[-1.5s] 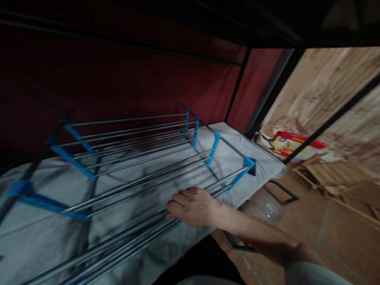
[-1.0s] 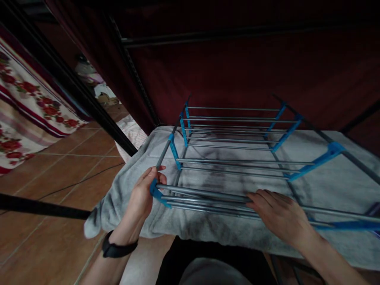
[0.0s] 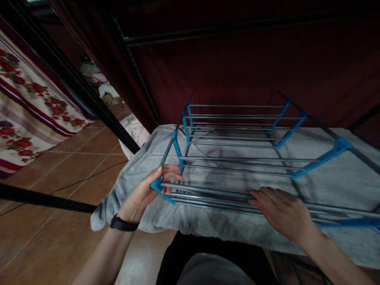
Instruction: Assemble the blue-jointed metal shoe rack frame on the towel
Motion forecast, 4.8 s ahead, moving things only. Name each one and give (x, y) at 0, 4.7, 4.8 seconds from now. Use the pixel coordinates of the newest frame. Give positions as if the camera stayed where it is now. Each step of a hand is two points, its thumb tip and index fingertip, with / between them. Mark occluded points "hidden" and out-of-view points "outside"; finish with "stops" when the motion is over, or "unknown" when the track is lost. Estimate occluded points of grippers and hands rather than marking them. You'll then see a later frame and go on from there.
metal shoe rack frame with blue joints: (236, 161) (232, 153) (233, 153)
left hand: (163, 167)/(177, 170) (291, 229)/(298, 217) (300, 226)/(306, 213)
right hand: (252, 201)/(251, 195) outside/(356, 210) outside/(356, 210)

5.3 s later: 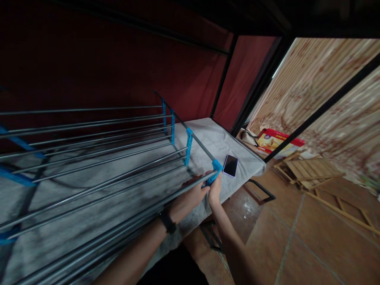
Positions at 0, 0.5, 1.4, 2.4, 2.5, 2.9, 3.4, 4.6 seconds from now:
left hand: (209, 186)/(209, 182) (211, 184)/(211, 184) (209, 185)/(208, 184) (210, 186)/(209, 183) (210, 186)/(209, 184) (211, 187)/(209, 183) (211, 187)/(208, 185) (178, 211)/(181, 206)
right hand: (219, 172)/(209, 175) (220, 173)/(208, 174) (220, 173)/(212, 179) (219, 174)/(213, 182) (219, 174)/(213, 183) (219, 174)/(214, 183) (219, 174)/(211, 181) (213, 185)/(205, 189)

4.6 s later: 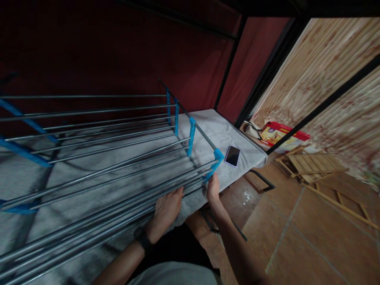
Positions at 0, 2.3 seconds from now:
right hand: (215, 171)/(206, 175) (207, 178)/(206, 177)

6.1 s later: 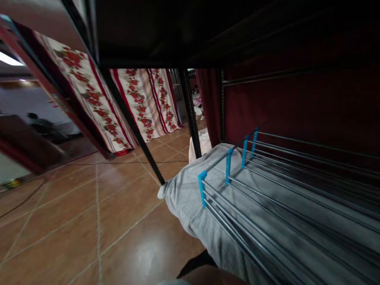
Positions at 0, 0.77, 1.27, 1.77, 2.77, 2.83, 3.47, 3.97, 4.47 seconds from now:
metal shoe rack frame with blue joints: hidden (293, 199) (298, 201) (294, 197) (322, 209) (321, 209) (294, 203) (300, 214) (294, 204)

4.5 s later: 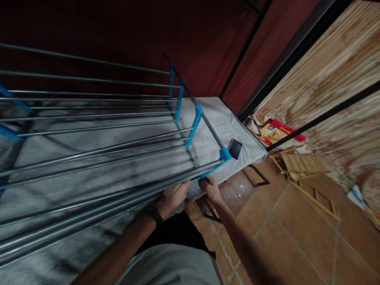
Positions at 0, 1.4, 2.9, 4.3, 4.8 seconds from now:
metal shoe rack frame with blue joints: (113, 146) (122, 154) (114, 157) (106, 150) (106, 147)
left hand: (185, 186)/(190, 181) (143, 232)/(152, 220) outside unknown
right hand: (202, 184)/(199, 179) (189, 209)/(187, 200) (130, 221)/(125, 217) (130, 217)/(126, 213) (132, 214)/(126, 212)

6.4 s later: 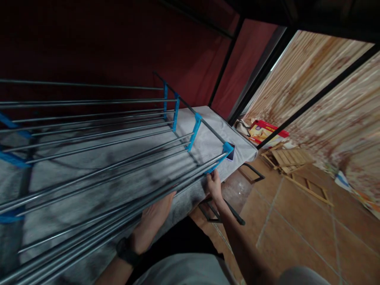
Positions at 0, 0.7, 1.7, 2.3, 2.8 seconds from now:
metal shoe rack frame with blue joints: (113, 158) (119, 153) (132, 153) stops

